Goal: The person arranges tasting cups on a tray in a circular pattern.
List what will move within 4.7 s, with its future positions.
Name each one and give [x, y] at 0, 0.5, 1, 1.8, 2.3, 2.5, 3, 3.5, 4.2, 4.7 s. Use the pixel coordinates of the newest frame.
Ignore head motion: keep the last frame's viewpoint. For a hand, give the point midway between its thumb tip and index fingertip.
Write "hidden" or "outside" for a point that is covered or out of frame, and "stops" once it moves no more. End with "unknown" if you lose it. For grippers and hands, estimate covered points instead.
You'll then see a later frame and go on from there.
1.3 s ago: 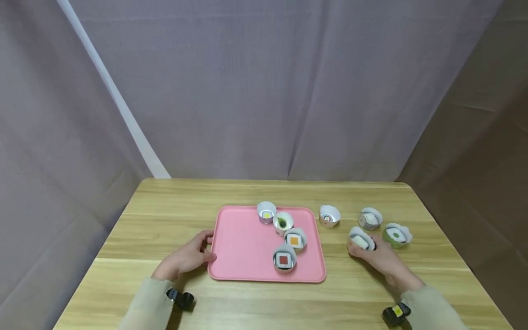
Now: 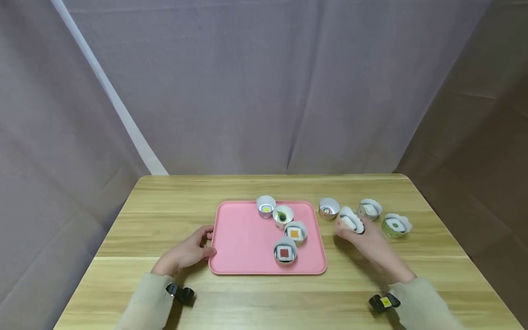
paper cup with white square sushi piece: [351, 222] [299, 225] [266, 241] [261, 253] stops
right hand: [349, 223] [302, 226] [270, 241] [268, 255] [268, 252] [269, 252] [287, 237] [338, 223] [411, 212] [404, 220]

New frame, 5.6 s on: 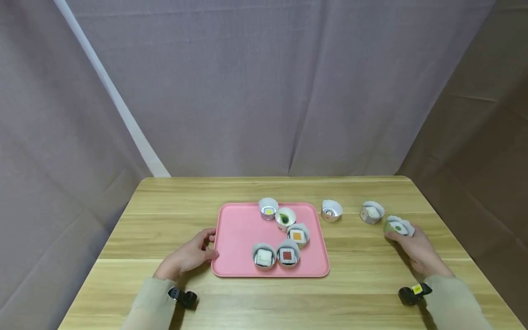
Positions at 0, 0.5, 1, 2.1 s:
green paper cup with green-dot sushi: [398, 228] [398, 229] hidden [332, 218]

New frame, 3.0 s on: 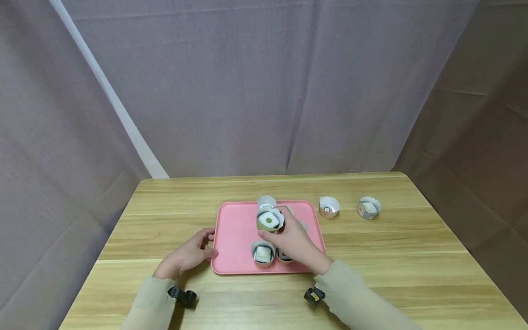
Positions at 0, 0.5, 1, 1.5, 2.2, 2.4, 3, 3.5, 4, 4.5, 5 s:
green paper cup with green-dot sushi: hidden [251, 224] [244, 232] [242, 238] [244, 243] stops

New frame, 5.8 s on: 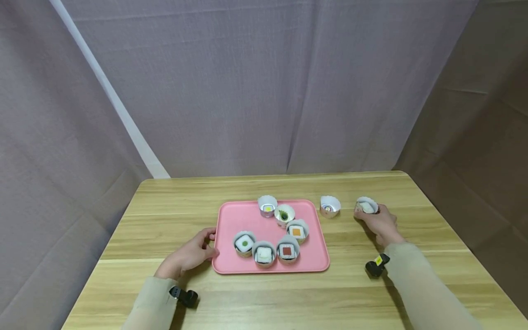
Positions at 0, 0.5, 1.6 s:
patterned paper cup with white sushi piece: [366, 207] [365, 208] [347, 197]
right hand: [372, 208] [371, 208] [352, 198]

